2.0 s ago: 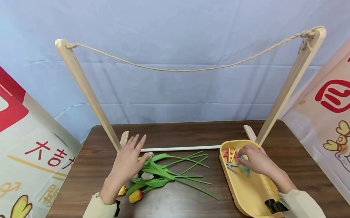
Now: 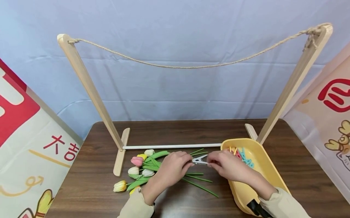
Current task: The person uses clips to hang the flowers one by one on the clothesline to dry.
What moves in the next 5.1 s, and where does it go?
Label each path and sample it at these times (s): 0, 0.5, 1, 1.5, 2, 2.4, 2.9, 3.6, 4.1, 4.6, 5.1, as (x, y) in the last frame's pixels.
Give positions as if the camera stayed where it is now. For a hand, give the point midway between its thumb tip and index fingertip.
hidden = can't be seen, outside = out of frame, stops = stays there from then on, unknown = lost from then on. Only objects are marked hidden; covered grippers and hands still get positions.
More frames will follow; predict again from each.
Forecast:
white clothespin: (200, 160) (198, 156) (210, 151) (217, 151) (220, 149) (220, 150) (220, 150) (216, 148) (207, 146) (193, 127) (174, 94)
pink tulip: (183, 179) (183, 179) (176, 176) (176, 176) (175, 166) (166, 147) (154, 133) (147, 114) (146, 110) (145, 109) (146, 107)
left hand: (198, 162) (196, 157) (178, 175) (180, 176) (177, 164) (170, 148) (160, 134) (150, 121) (148, 118) (149, 116) (150, 113)
right hand: (211, 165) (208, 155) (220, 152) (226, 154) (229, 152) (229, 152) (230, 154) (225, 150) (216, 146) (203, 128) (185, 95)

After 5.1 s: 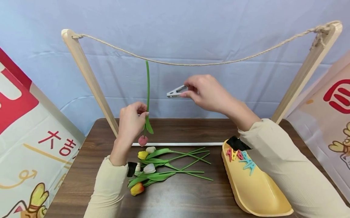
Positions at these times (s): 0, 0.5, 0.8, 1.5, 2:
white clothespin: (176, 92) (171, 65) (171, 56) (159, 70) (159, 70)
right hand: (187, 93) (182, 66) (183, 56) (171, 69) (170, 70)

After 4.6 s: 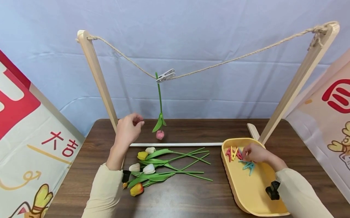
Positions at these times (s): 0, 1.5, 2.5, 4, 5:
light blue clothespin: (246, 160) (227, 139) (195, 143) (211, 146) (221, 142)
cream tulip: (179, 153) (179, 153) (179, 153) (179, 153) (167, 127)
left hand: (147, 121) (160, 128) (191, 146) (184, 153) (168, 130)
right hand: (247, 159) (236, 135) (204, 140) (221, 145) (231, 142)

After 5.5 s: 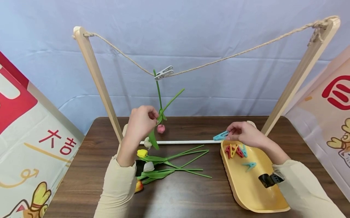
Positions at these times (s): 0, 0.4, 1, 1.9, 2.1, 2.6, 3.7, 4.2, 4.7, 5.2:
light blue clothespin: (221, 136) (213, 113) (190, 75) (176, 78) (175, 79) (176, 77) (176, 73) stops
cream tulip: (161, 114) (163, 105) (168, 100) (166, 100) (166, 99) (166, 98) (167, 91) stops
light blue clothespin: (249, 166) (249, 166) (249, 166) (249, 166) (249, 166) (249, 166) (249, 166) (248, 166) (250, 166) (241, 150)
left hand: (161, 120) (166, 110) (171, 104) (169, 105) (170, 103) (170, 102) (165, 108) (163, 112) (161, 115) (164, 117)
right hand: (231, 136) (223, 113) (203, 74) (187, 76) (186, 77) (189, 77) (241, 141) (246, 163) (250, 161) (249, 145)

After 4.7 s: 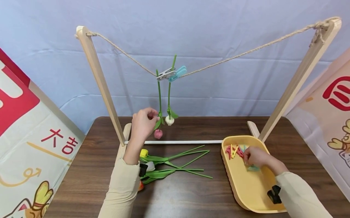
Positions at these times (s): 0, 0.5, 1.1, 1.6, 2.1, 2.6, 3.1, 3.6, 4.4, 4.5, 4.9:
light blue clothespin: (253, 168) (243, 151) (212, 140) (201, 142) (199, 140) (203, 137) (209, 140) (210, 143) (216, 143) stops
bluish white tulip: (177, 156) (177, 156) (177, 156) hidden hidden hidden (175, 156) (176, 155) (176, 139) (176, 137) (179, 126)
left hand: (162, 116) (165, 118) (189, 137) (198, 143) (196, 143) (192, 142) (180, 149) (178, 154) (176, 140) (176, 137) (180, 129)
right hand: (252, 163) (251, 146) (222, 138) (211, 139) (207, 140) (212, 137) (218, 139) (219, 142) (225, 141) stops

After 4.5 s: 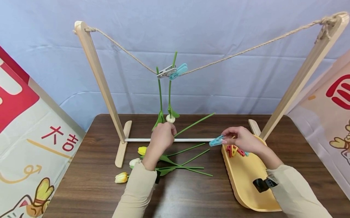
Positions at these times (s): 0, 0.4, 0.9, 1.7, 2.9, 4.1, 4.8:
light blue clothespin: (217, 141) (217, 142) (218, 142) (205, 93) (189, 75) (191, 69) (191, 69)
bluish white tulip: (177, 135) (180, 124) (180, 108) (180, 101) (180, 95) (183, 88) (183, 88)
left hand: (177, 135) (181, 127) (183, 115) (183, 108) (184, 103) (182, 105) (179, 113)
right hand: (226, 139) (227, 141) (227, 141) (217, 91) (202, 72) (225, 110) (243, 144)

